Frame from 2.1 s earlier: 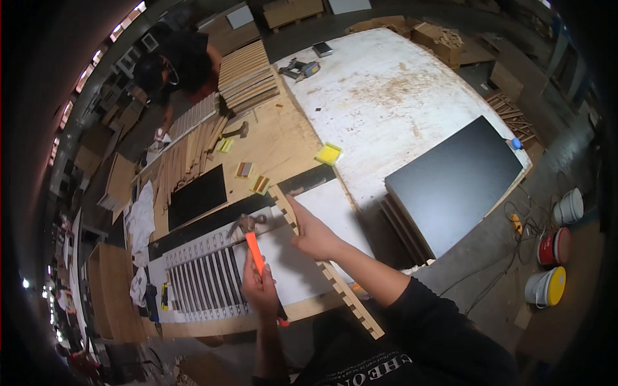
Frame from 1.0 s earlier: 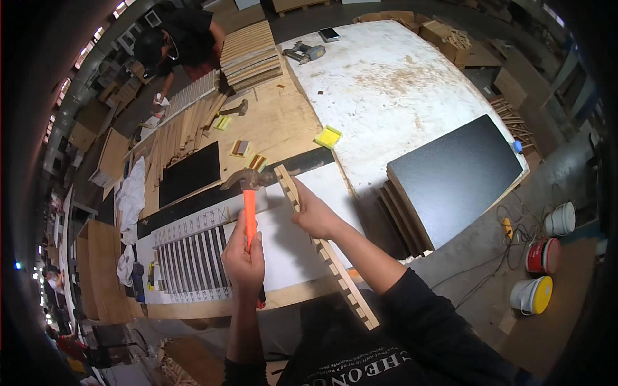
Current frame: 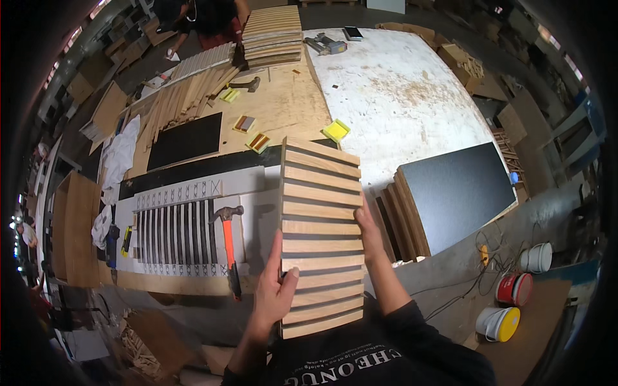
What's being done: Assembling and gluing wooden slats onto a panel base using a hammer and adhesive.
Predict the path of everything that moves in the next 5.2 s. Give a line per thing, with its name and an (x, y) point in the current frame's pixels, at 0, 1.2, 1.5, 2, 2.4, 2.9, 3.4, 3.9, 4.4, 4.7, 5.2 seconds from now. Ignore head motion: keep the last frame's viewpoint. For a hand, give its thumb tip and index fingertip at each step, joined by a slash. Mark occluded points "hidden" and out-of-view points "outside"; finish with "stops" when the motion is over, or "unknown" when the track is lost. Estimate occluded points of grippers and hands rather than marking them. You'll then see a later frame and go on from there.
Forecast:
claw hammer with orange handle: (230, 251) (230, 251) (230, 251) (231, 245) (260, 264) (275, 271) (267, 270) (277, 268) (275, 278) (277, 278) (273, 283)
black panel with wooden slats: (323, 239) (338, 244) (328, 239) (321, 227) (322, 228) (326, 226) (327, 224) (329, 225) (329, 223) (329, 223) (326, 219)
left hand: (295, 270)/(277, 234) (322, 295)/(308, 269) (301, 271)/(289, 247) (240, 238)/(225, 228) (261, 259)/(255, 252) (275, 256)/(268, 242) (270, 257)/(261, 242) (280, 255)/(271, 240) (278, 267)/(268, 250) (280, 266)/(271, 249) (275, 272)/(265, 255)
right hand: (357, 210)/(357, 192) (362, 222)/(350, 209) (358, 212)/(358, 194) (344, 217)/(352, 202) (352, 218)/(356, 209) (352, 225)/(360, 213) (354, 225)/(363, 214) (354, 225)/(363, 214) (356, 224)/(366, 218) (357, 224)/(367, 218) (362, 236)/(365, 230)

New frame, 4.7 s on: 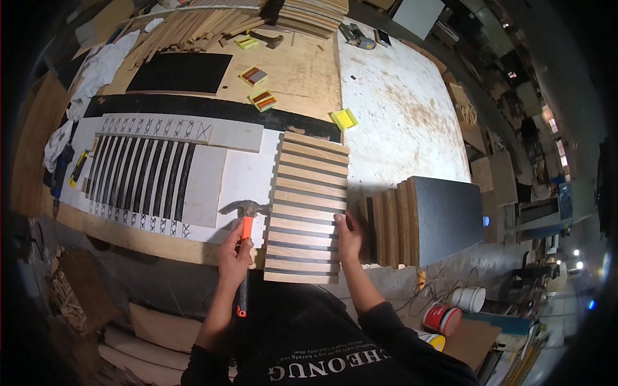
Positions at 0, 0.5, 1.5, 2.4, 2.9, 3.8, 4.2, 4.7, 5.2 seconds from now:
claw hammer with orange handle: (244, 254) (239, 258) (238, 273) (235, 277) (226, 281) (204, 250) (207, 206) stops
black panel with wooden slats: (307, 207) (306, 203) (306, 195) (307, 189) (304, 186) (296, 186) (301, 181) (295, 174) (318, 188)
left hand: (250, 241)/(244, 220) (243, 246)/(236, 224) (243, 265)/(236, 244) (240, 271)/(233, 249) (228, 274)/(219, 252) (201, 247)/(195, 227) (241, 224)/(235, 212) (245, 236)/(253, 226) (255, 235)/(246, 227)
right hand: (338, 217)/(344, 214) (340, 231)/(342, 225) (337, 243)/(337, 242) (334, 256)/(337, 253) (324, 259)/(330, 253) (320, 259)/(321, 254) (316, 262)/(314, 252) (309, 270)/(313, 256) (341, 269)/(342, 258)

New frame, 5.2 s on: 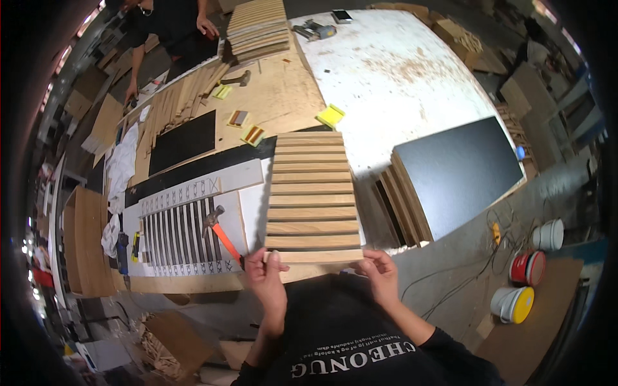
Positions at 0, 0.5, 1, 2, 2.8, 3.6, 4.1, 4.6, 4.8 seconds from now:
claw hammer with orange handle: (228, 244) (228, 244) (228, 244) (228, 244) (218, 258) (215, 279) (204, 282) (226, 269) (203, 250)
black panel with wooden slats: (312, 195) (313, 189) (312, 191) (330, 207) (291, 181) (272, 193) (272, 193) stops
left hand: (270, 255)/(263, 251) (317, 267)/(296, 262) (313, 268)/(294, 264) (259, 259)/(257, 259) (223, 254)/(218, 238) (215, 280)/(216, 255) (215, 280)/(216, 262) (229, 276)/(233, 257) (212, 251)/(211, 231)
right hand: (361, 262)/(362, 251) (361, 264)/(357, 263) (362, 264)/(358, 264) (345, 257)/(350, 252) (327, 236)/(336, 228) (278, 249)/(286, 215) (280, 248)/(287, 214) (280, 251)/(285, 215) (276, 245)/(287, 215)

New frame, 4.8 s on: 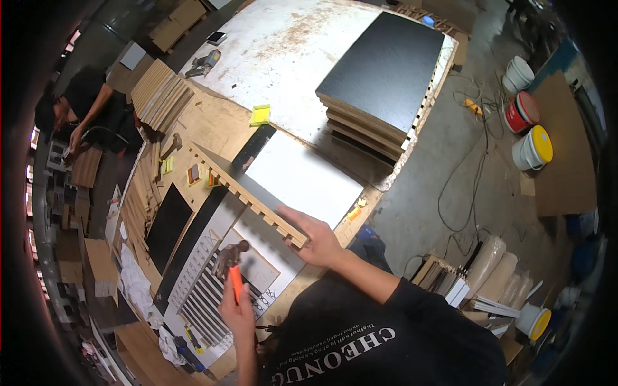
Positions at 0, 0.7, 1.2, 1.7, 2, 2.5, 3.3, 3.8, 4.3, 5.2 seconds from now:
claw hammer with orange handle: (238, 291) hidden hidden (240, 297) (240, 297) (240, 297) (240, 297) (243, 306) (226, 314) (189, 378)
black panel with wooden slats: (246, 197) (192, 201) (211, 206) (237, 202) (254, 203) (342, 105) (382, 59) stops
small white rag: (169, 345) (169, 345) (169, 345) (169, 345) (169, 345) (169, 345) (169, 345) (169, 345) (169, 345) (183, 347)
left hand: (245, 287)/(234, 272) (203, 252)/(185, 232) (219, 281)/(181, 241) (282, 314)/(229, 268) (288, 304)/(247, 268) (284, 235)/(245, 189) (299, 98)/(301, 92) (249, 263)/(241, 265) (236, 313)/(231, 314) (192, 377)/(190, 374)
right hand: (291, 243)/(279, 210) (302, 212)/(299, 180) (282, 191)/(285, 170) (299, 186)/(283, 178) (308, 192)/(291, 178) (376, 130)/(387, 100) (401, 88)/(419, 70) (475, 105)/(470, 105) (263, 260)/(261, 260) (195, 358)/(183, 345)

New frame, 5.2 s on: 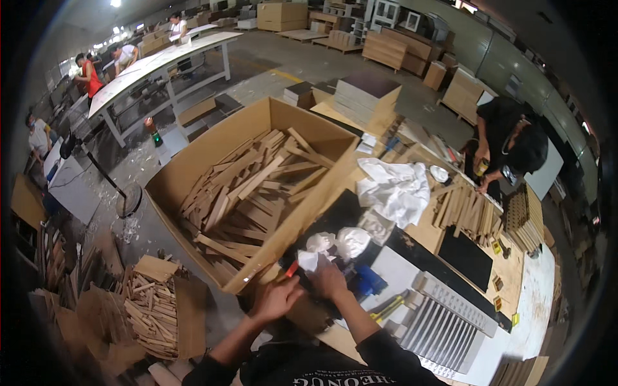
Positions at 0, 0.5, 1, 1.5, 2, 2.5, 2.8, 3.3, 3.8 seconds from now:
claw hammer with orange handle: (286, 277) (273, 284) stops
large bundle of wooden slats: hidden hidden (234, 173) (232, 178) (220, 184) (220, 180) (228, 167) (172, 152) (174, 153)
left hand: (300, 292)/(296, 281) (238, 180)/(229, 163) (236, 188)/(226, 163) (233, 189)/(223, 167) (228, 191)/(219, 170) (235, 188)/(228, 176) (236, 187)/(237, 174) (195, 163)/(189, 155) (188, 173)/(171, 159)
right hand: (308, 275)/(322, 254) (289, 198)/(293, 185) (286, 192)/(291, 184) (285, 190)/(290, 186) (285, 185)/(290, 182) (277, 178)/(283, 177) (265, 161)/(275, 153) (226, 192)/(227, 180) (243, 207)/(237, 199)

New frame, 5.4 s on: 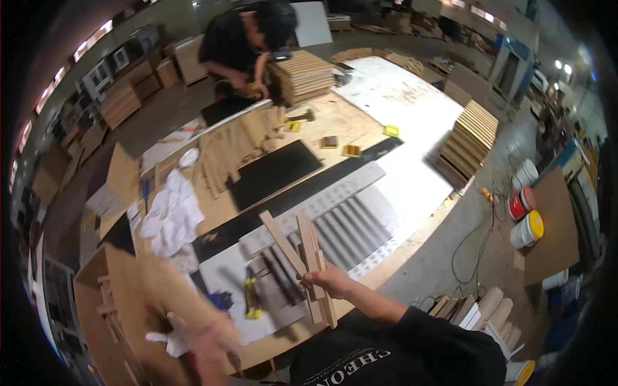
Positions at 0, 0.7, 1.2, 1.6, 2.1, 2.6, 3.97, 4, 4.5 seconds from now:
large bundle of wooden slats: (183, 304) (391, 185) (401, 175) stops
small bundle of wooden slats: (309, 265) (401, 193) (404, 175) (418, 170) (390, 210) (388, 211) (384, 217) (384, 218) (372, 219)
wooden slat: hidden hidden hidden (337, 246) (326, 250) (324, 246) stops
wooden slat: hidden hidden (363, 193) (347, 227) (347, 227) (347, 227) (336, 237) (336, 237) (340, 231)
left hand: (215, 330)/(216, 318) (396, 193)/(390, 195) (372, 212)/(367, 207) (345, 253)/(342, 257) (335, 259)/(323, 251) (330, 252)/(323, 242) (345, 247)/(336, 238) (343, 247)/(334, 237) (382, 235)/(361, 228)
right hand: (307, 277)/(299, 267) (392, 177)/(387, 182) (396, 179)/(407, 162) (411, 167)/(414, 156) (387, 198)/(370, 205) (382, 201)/(374, 205) (376, 208)/(368, 212) (376, 208)/(368, 212) (363, 212)/(359, 210)

